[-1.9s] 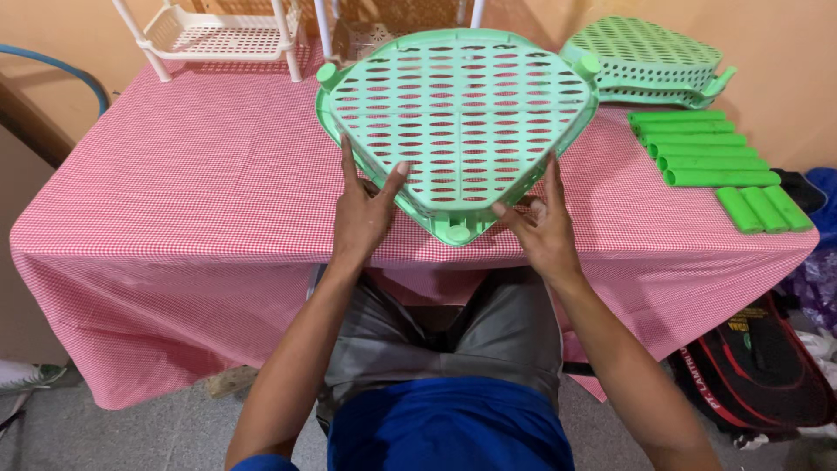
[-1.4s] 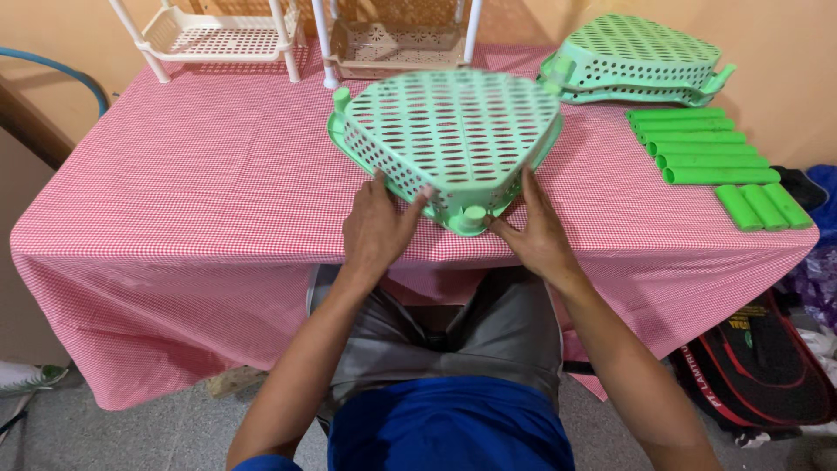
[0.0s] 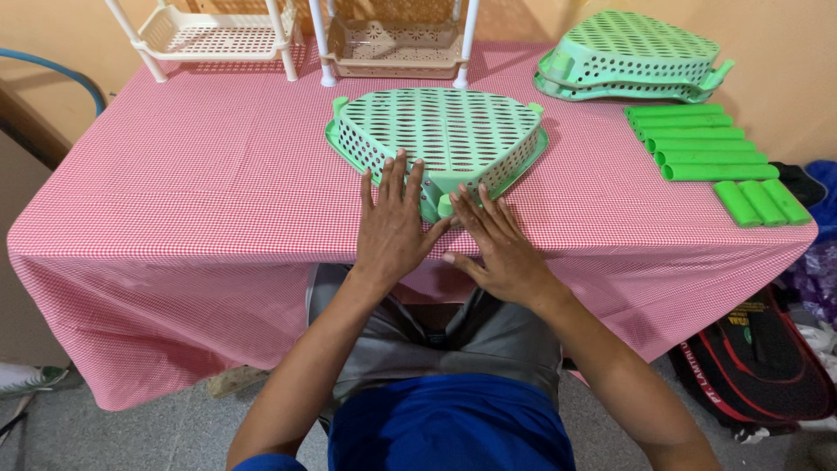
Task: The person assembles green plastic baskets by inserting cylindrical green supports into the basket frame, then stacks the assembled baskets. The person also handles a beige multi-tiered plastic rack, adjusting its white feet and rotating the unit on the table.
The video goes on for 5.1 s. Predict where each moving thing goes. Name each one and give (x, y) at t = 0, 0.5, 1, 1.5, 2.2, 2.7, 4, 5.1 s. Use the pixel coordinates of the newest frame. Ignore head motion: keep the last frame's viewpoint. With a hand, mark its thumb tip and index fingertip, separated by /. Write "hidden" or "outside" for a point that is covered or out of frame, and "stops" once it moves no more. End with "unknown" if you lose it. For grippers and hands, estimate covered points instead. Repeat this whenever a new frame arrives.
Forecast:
green triangular perforated basket: (437, 141) (436, 139) (435, 138) (445, 144) (449, 170) (451, 114) (436, 143) (445, 126)
left hand: (454, 221)/(415, 160) (446, 217)/(408, 160) (445, 216)/(430, 174) (434, 194)/(416, 174) (414, 206)/(397, 138) (339, 103)/(338, 57) (410, 202)/(377, 118) (386, 185)/(382, 162)
right hand: (444, 262)/(454, 195) (447, 259)/(461, 195) (440, 265)/(450, 204) (472, 232)/(495, 169) (552, 217)/(544, 156) (551, 112)/(580, 66) (483, 199)/(524, 123) (538, 148)/(572, 143)

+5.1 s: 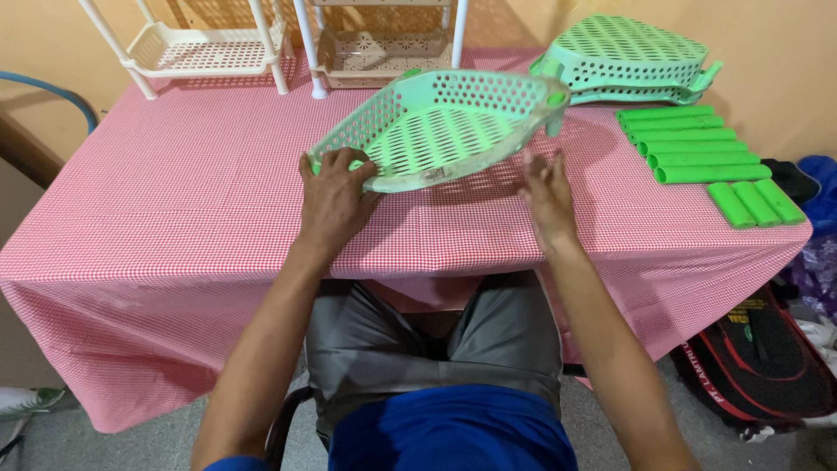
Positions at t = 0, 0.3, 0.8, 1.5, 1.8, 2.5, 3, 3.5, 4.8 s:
green triangular perforated basket: (438, 133) (480, 122) (502, 55) (464, 138) (456, 144) (452, 145) (455, 145) (491, 125) (650, 17)
left hand: (381, 194)/(376, 171) (418, 202)/(409, 181) (463, 205)/(415, 132) (421, 210)/(420, 155) (405, 211)/(406, 159) (408, 215)/(379, 153) (394, 215)/(352, 136) (413, 201)/(383, 120) (588, 75)/(561, 12)
right hand: (531, 153)/(566, 146) (502, 148)/(500, 124) (511, 117)/(563, 64) (458, 200)/(438, 153) (478, 214)/(493, 151) (506, 212)/(532, 149) (524, 206)/(556, 150) (559, 198)/(598, 136) (698, 78)/(724, 33)

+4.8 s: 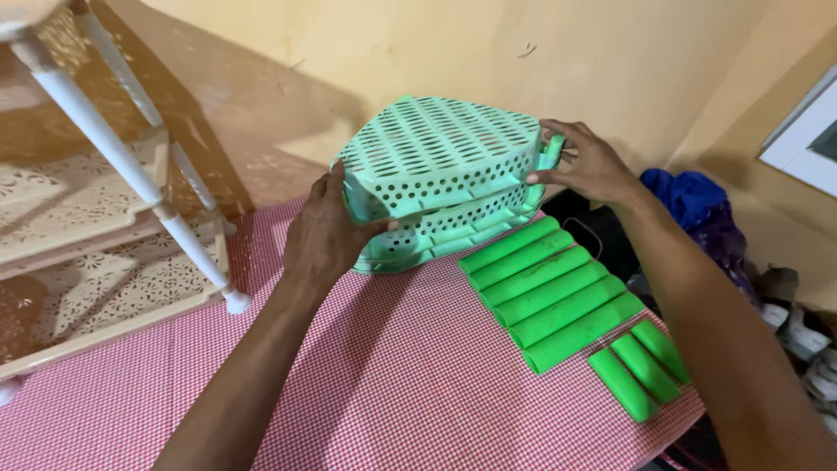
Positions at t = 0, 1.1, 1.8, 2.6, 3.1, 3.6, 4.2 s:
green triangular perforated basket: (442, 153) (448, 164) (441, 166) (442, 167) (458, 162) stops
left hand: (398, 233)/(335, 161) (368, 224)/(344, 209) (364, 225)/(340, 210) (364, 232)/(338, 224) (362, 223)/(325, 193) (330, 256)/(270, 186) outside
right hand: (531, 183)/(539, 124) (552, 161)/(550, 160) (545, 164)/(539, 164) (542, 164)/(548, 162) (551, 166)/(573, 125) (486, 205)/(518, 129) (157, 329)/(139, 230)

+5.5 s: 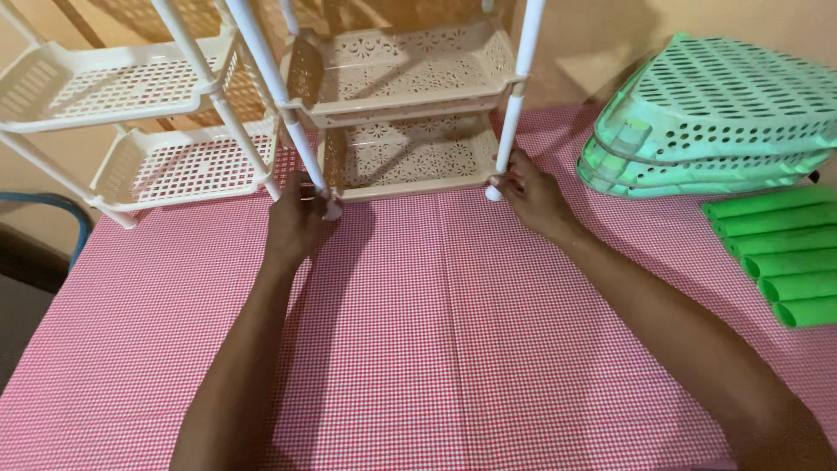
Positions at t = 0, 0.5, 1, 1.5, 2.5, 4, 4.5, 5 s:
beige multi-tiered plastic rack: (399, 79) (442, 120) (501, 200) (513, 226) (514, 232) (513, 232) (518, 219) (492, 215)
left hand: (324, 194)/(317, 185) (340, 252)/(335, 245) (371, 367)/(361, 353) (378, 415)/(368, 384) (380, 420)/(367, 384) (405, 416)/(388, 380) (401, 429)/(385, 397) (388, 409)/(374, 374)
right hand: (493, 179)/(495, 163) (539, 243)/(541, 228) (618, 341)/(624, 312) (624, 380)/(632, 347) (638, 381)/(641, 353) (635, 404)/(601, 375) (654, 388)/(666, 353) (664, 377)/(674, 335)

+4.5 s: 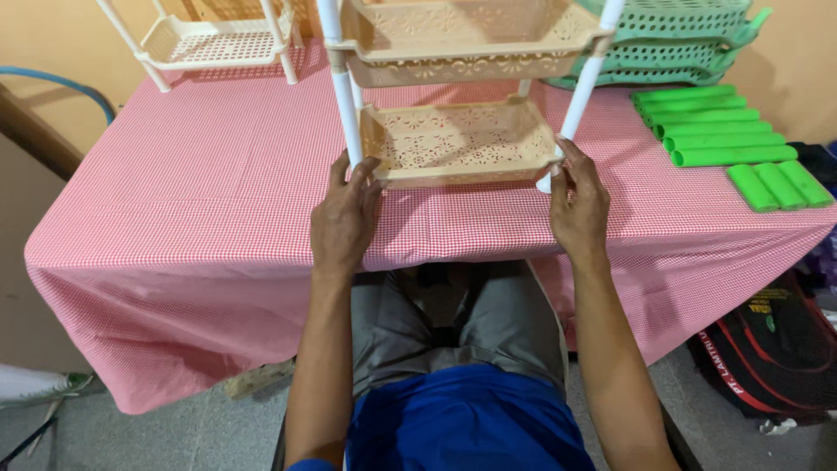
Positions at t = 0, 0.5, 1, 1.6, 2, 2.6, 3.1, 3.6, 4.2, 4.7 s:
beige multi-tiered plastic rack: (464, 39) (447, 28) (448, 49) (456, 74) (452, 76) (452, 71) (453, 70) (490, 76) (515, 35) (480, 52)
left hand: (382, 184)/(372, 163) (374, 144)/(366, 120) (378, 92)/(355, 72) (384, 103)/(351, 81) (400, 146)/(329, 109) (414, 190)/(344, 143) (415, 187)/(339, 131) (421, 174)/(338, 97) (399, 60)/outside (405, 23)/outside
right hand: (555, 167)/(561, 138) (556, 144)/(557, 103) (580, 97)/(571, 61) (591, 83)/(575, 68) (560, 122)/(599, 80) (513, 183)/(564, 125) (517, 175)/(577, 113) (591, 133)/(673, 81) (689, 69)/outside (586, 71)/(658, 12)

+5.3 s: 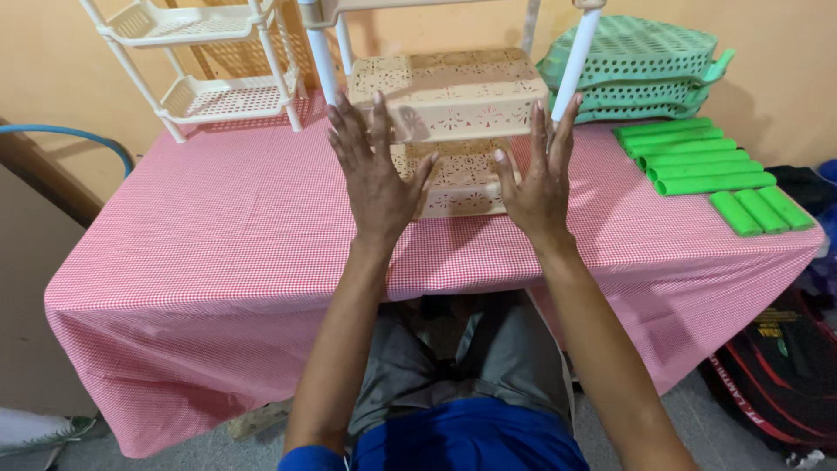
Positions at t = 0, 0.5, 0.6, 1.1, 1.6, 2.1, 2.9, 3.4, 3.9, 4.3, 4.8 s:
beige multi-tiered plastic rack: (447, 102) (447, 102) (445, 101) (449, 100) (459, 107) (459, 106) (471, 106) (472, 106) (470, 103) (468, 101) (462, 104)
left hand: (440, 158)/(373, 101) (452, 163)/(420, 106) (453, 163)/(425, 106) (447, 145)/(417, 94) (421, 140)/(401, 84) (498, 164)/(467, 116) (424, 144)/(425, 97) (384, 141)/(384, 92) (521, 176)/(528, 124) (453, 170)/(460, 132) (375, 157)/(390, 130)
right hand: (496, 154)/(540, 104) (508, 142)/(544, 107) (520, 140)/(544, 107) (532, 148)/(537, 113) (469, 182)/(487, 146) (561, 117)/(610, 82) (529, 146)/(543, 126) (510, 166)/(523, 129) (526, 121)/(557, 76) (484, 130)/(527, 83) (468, 149)/(494, 103)

